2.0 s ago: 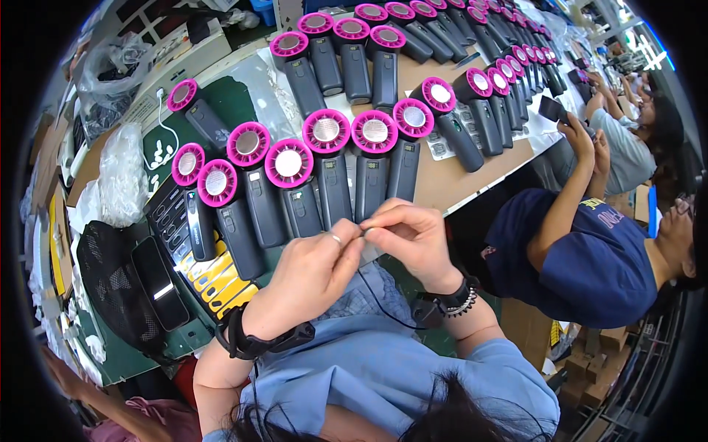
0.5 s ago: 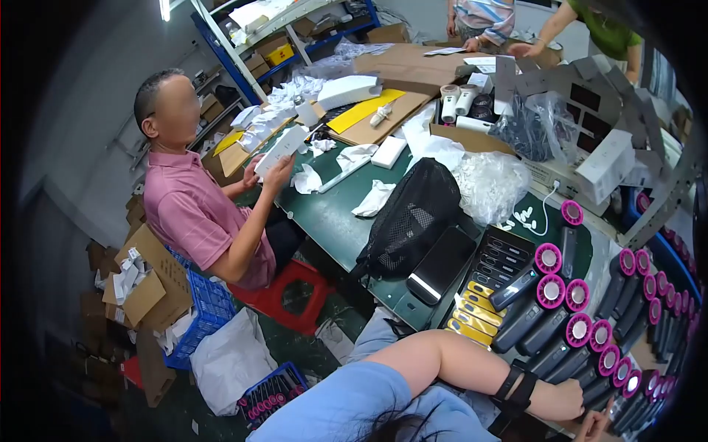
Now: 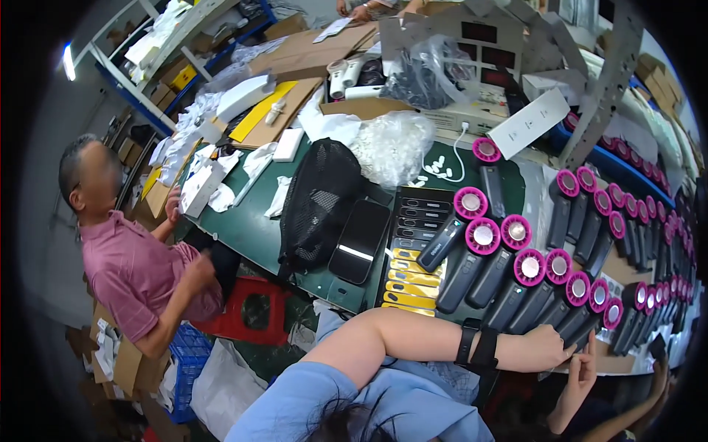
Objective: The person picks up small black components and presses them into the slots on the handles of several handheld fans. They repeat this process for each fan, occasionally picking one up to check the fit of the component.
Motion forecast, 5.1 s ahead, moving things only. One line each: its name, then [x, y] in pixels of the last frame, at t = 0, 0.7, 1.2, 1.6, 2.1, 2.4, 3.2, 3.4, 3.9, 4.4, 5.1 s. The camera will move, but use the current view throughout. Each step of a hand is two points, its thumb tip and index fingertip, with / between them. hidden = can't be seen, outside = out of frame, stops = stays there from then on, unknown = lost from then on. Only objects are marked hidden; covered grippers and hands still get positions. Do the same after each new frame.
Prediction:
left hand: [553, 362]/[568, 343] [549, 354]/[572, 343] [551, 360]/[571, 341] [552, 359]/[572, 341] [561, 340]/[585, 327] [564, 336]/[586, 325] [569, 340]/[588, 327] [569, 347]/[576, 335] [577, 354]/[583, 343] [575, 315]/[569, 341] [570, 322]/[559, 345]
right hand: [578, 357]/[575, 363] [600, 341]/[597, 339] [592, 333]/[592, 332] [588, 334]/[592, 329] [589, 337]/[594, 330] [586, 339]/[593, 330] [593, 330]/[601, 331] [595, 331]/[602, 330] [597, 334]/[601, 332] [547, 344]/[556, 338] [538, 346]/[545, 346]

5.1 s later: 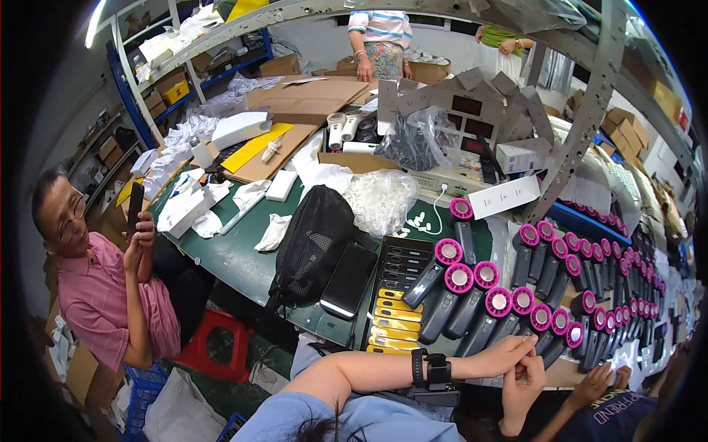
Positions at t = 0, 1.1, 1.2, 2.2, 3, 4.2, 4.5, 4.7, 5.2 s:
left hand: [536, 338]/[529, 360] [529, 350]/[520, 366] [527, 351]/[518, 367] [525, 370]/[519, 379] [457, 334]/[462, 346] [442, 294]/[455, 305] [447, 300]/[460, 307] [447, 301]/[462, 309] [452, 304]/[467, 312]
right hand: [511, 363]/[517, 362] [534, 351]/[532, 355] [534, 350]/[531, 355] [534, 367]/[534, 361] [487, 215]/[483, 211] [434, 340]/[428, 324] [439, 340]/[431, 327] [440, 338]/[434, 327] [449, 334]/[442, 326]

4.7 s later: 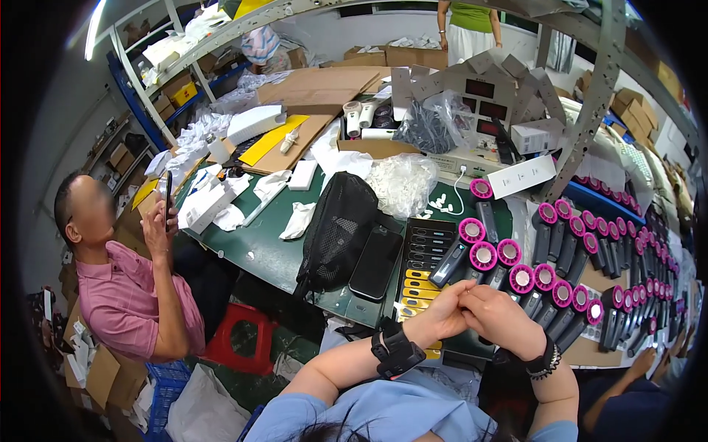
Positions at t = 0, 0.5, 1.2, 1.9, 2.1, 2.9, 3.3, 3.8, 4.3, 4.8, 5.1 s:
black handheld fan with pink head: [612, 314] [612, 314] [612, 314] [612, 314] [612, 314] [612, 314] [609, 316] [601, 318] [593, 330] stops
small black button component: hidden hidden [501, 303] [506, 300] [503, 305] [611, 336] [617, 321] [603, 324] [598, 343] [595, 331] [591, 332]
left hand: [473, 279]/[488, 286] [478, 281]/[493, 289] [493, 292]/[487, 314] [500, 302]/[503, 314] [495, 306]/[497, 317] [524, 339]/[525, 339] [552, 371]/[556, 365] [558, 350]/[565, 341] [564, 352]/[579, 337] [569, 362]/[584, 338] [568, 362]/[584, 338]
right hand: [468, 315]/[462, 304] [477, 310]/[470, 302] [505, 304]/[506, 278] [519, 305]/[513, 291] [513, 307]/[511, 295] [609, 340]/[612, 330] [620, 325]/[620, 321] [605, 329]/[605, 324] [599, 343]/[599, 338] [596, 335]/[597, 330] [594, 332]/[593, 330]

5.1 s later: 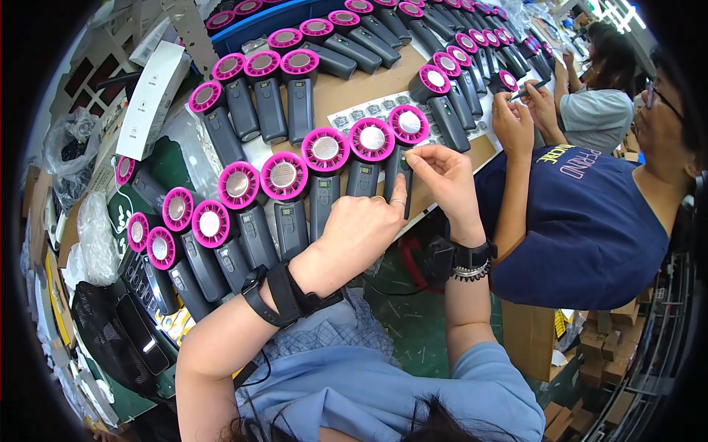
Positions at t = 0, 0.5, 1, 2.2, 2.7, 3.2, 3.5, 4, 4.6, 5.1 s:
small black button component: hidden hidden hidden hidden hidden hidden hidden hidden [320, 210] [301, 194]
left hand: [401, 224]/[398, 178] [400, 223]/[397, 179] [399, 203]/[395, 166] [389, 157]/[400, 162] [360, 140]/[367, 156] [367, 183]/[376, 186] [352, 186]/[358, 193] [310, 206]/[314, 215] [303, 221]/[315, 220] [290, 207]/[300, 203]
right hand: [409, 158]/[407, 154] [406, 159]/[405, 154] [411, 165]/[406, 155] [383, 200]/[380, 172] [329, 235]/[320, 215] [362, 190]/[361, 178] [362, 180]/[359, 171] [345, 182]/[341, 180] [336, 196]/[322, 194] [312, 191]/[303, 182]

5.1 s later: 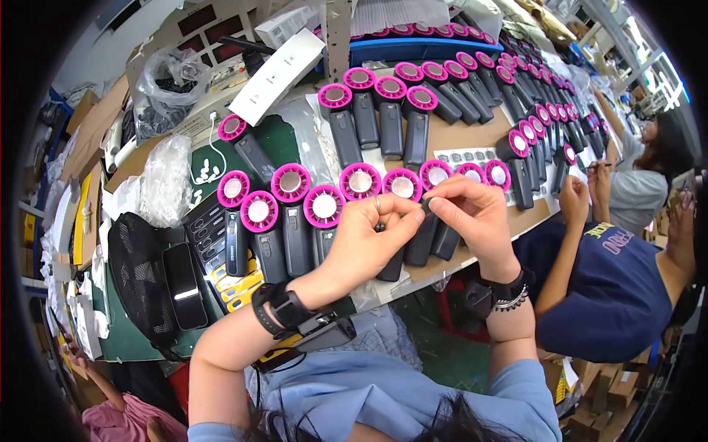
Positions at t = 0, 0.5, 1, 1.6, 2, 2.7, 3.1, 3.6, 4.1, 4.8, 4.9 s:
small black button component: [426, 204] [435, 113] [448, 113] hidden hidden [523, 166] [515, 166] stops
left hand: [417, 212]/[421, 212] [344, 196]/[341, 184] [346, 181]/[345, 171] [423, 156]/[422, 157] [425, 160]/[423, 158] [447, 154]/[442, 146] [439, 156]/[432, 146] [433, 156]/[425, 149] [429, 156]/[418, 149] stops
right hand: [435, 205]/[429, 196] [449, 107]/[444, 107] [453, 112]/[453, 113] [529, 145]/[528, 148] [520, 192]/[518, 194] [523, 170]/[523, 169] [516, 169]/[515, 169] [518, 170]/[518, 164] [518, 173]/[517, 166] stops

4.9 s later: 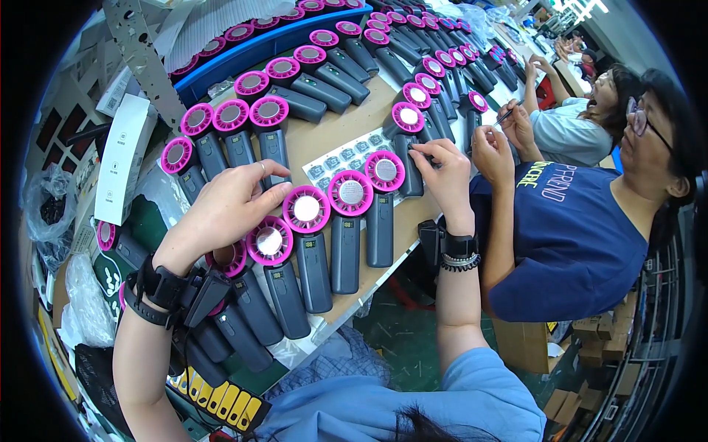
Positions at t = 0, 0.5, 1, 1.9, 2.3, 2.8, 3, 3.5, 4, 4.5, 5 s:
left hand: [287, 189]/[279, 180] [284, 192]/[278, 182] [281, 192]/[276, 184] [284, 190]/[279, 182] [278, 203]/[276, 192] [276, 208]/[275, 201] [277, 211]/[278, 203] [327, 268]/[321, 244] [334, 280]/[330, 256] [336, 276]/[333, 258] [326, 285]/[323, 267]

